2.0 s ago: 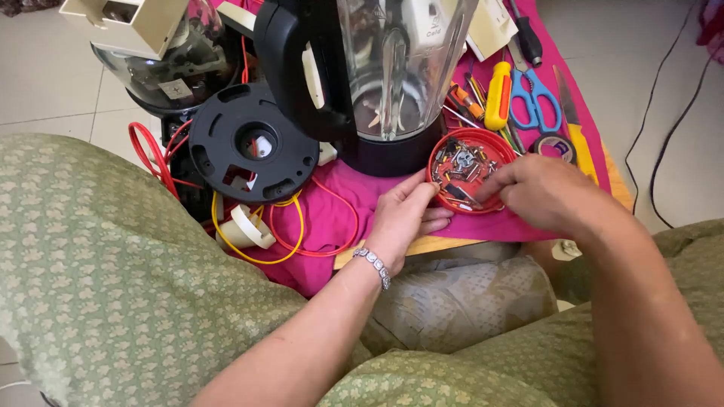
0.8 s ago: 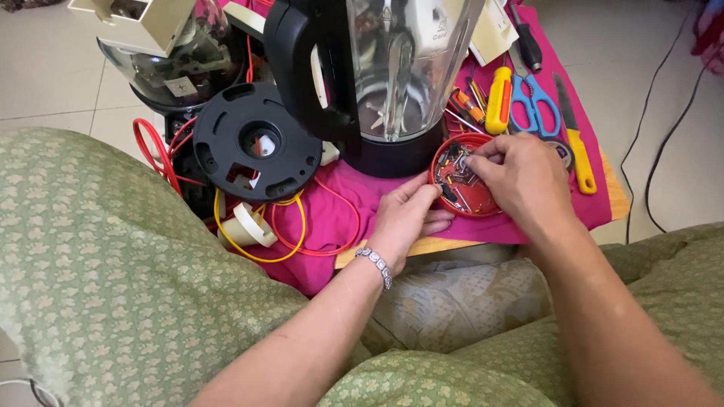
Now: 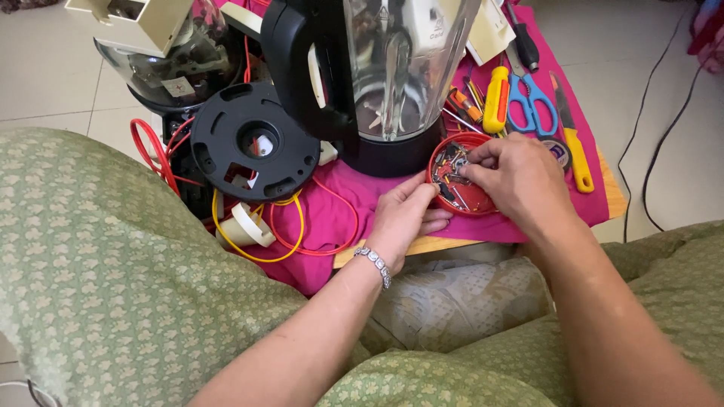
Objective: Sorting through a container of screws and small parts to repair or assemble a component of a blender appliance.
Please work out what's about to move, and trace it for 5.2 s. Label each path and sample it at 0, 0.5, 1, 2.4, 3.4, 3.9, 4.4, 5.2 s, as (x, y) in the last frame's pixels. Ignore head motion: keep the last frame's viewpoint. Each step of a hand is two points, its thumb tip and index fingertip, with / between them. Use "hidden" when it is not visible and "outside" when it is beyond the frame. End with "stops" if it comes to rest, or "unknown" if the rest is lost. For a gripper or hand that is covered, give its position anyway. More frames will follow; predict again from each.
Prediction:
right hand: (469, 175)/(471, 163) (471, 201)/(462, 186) (489, 177)/(482, 167) (488, 180)/(491, 177) (500, 173)/(503, 180) (525, 173)/(508, 174) (525, 176)/(507, 175) (499, 174)/(499, 170)

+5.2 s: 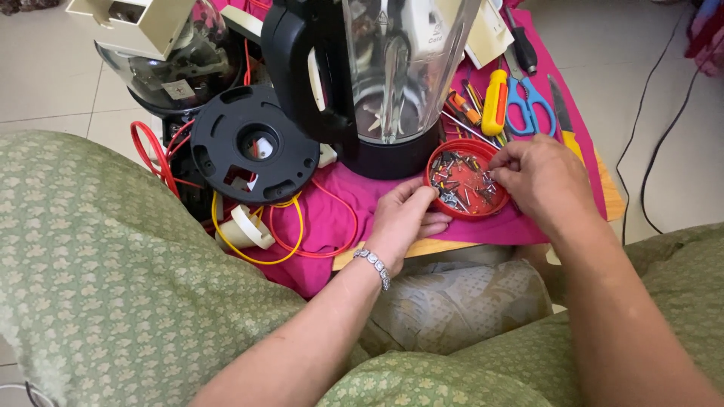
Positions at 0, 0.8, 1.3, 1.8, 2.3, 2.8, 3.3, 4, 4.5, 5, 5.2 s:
right hand: (498, 175)/(498, 170) (497, 172)/(490, 166) (481, 162)/(475, 154) (478, 156)/(476, 151) (484, 156)/(466, 162) (480, 157)/(456, 157) (477, 157)/(459, 150) (461, 161)/(456, 155) (473, 154)/(473, 143) (463, 154)/(459, 138) (461, 155)/(459, 139)

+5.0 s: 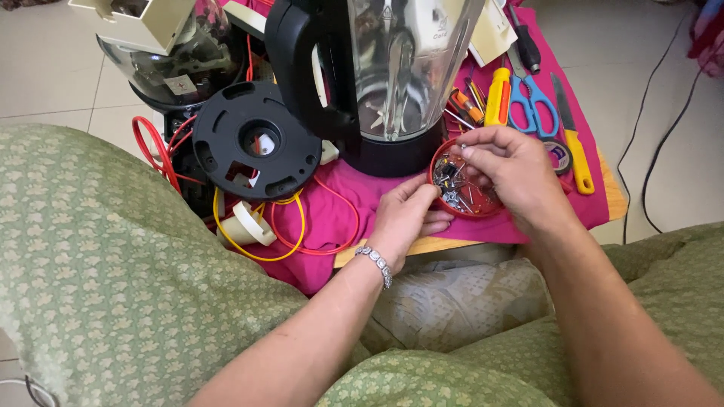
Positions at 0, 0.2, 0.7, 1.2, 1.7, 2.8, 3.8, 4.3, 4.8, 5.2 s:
right hand: (466, 153)/(462, 137) (463, 154)/(462, 138) (467, 162)/(463, 149) (449, 177)/(446, 169) (455, 178)/(444, 170) (474, 164)/(458, 155) (477, 167)/(455, 163) (477, 165)/(451, 162) (471, 169)/(441, 170) (491, 160)/(463, 155)

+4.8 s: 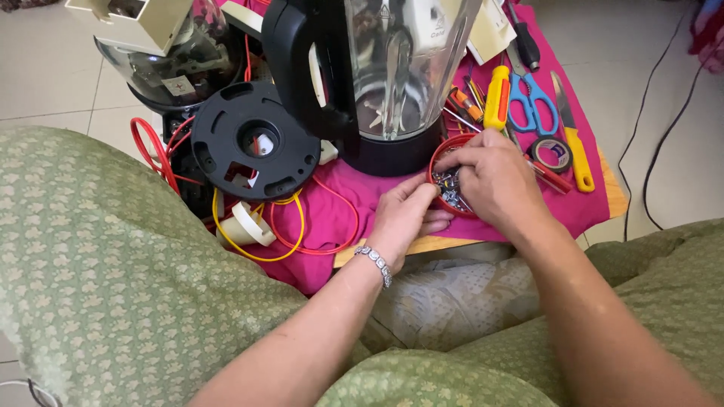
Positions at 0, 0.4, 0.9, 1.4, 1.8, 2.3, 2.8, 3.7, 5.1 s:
right hand: (471, 168)/(440, 170) (491, 159)/(463, 155) (498, 157)/(471, 151) (493, 157)/(473, 150) (469, 160)/(459, 155) (459, 157)/(458, 152) (452, 157)/(457, 158) (457, 150)/(460, 149) (473, 159)/(459, 153)

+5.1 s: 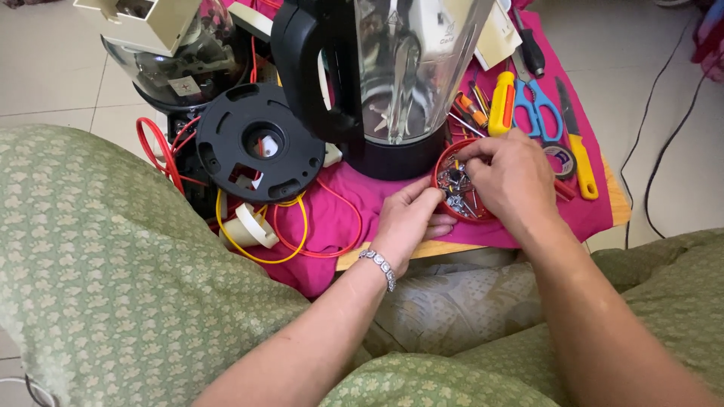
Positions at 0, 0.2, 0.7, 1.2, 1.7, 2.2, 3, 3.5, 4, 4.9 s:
right hand: (476, 164)/(461, 157) (484, 159)/(470, 148) (500, 168)/(479, 163) (526, 168)/(504, 164) (513, 172)/(483, 163) (506, 172)/(475, 160) (511, 180)/(474, 178) (509, 178)/(475, 181) (506, 175)/(472, 174) (507, 173)/(479, 168)

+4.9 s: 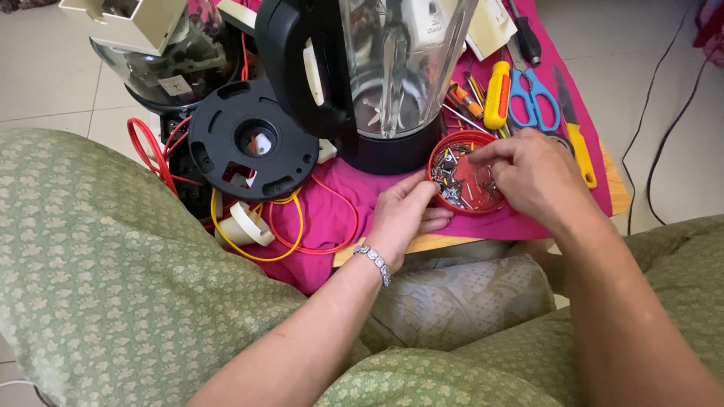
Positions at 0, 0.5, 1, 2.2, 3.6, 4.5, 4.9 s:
right hand: (503, 167)/(476, 163) (459, 181)/(460, 177) (465, 174)/(463, 170) (485, 197)/(471, 196) (519, 173)/(503, 174) (526, 170)/(507, 172) (526, 172)/(506, 176)

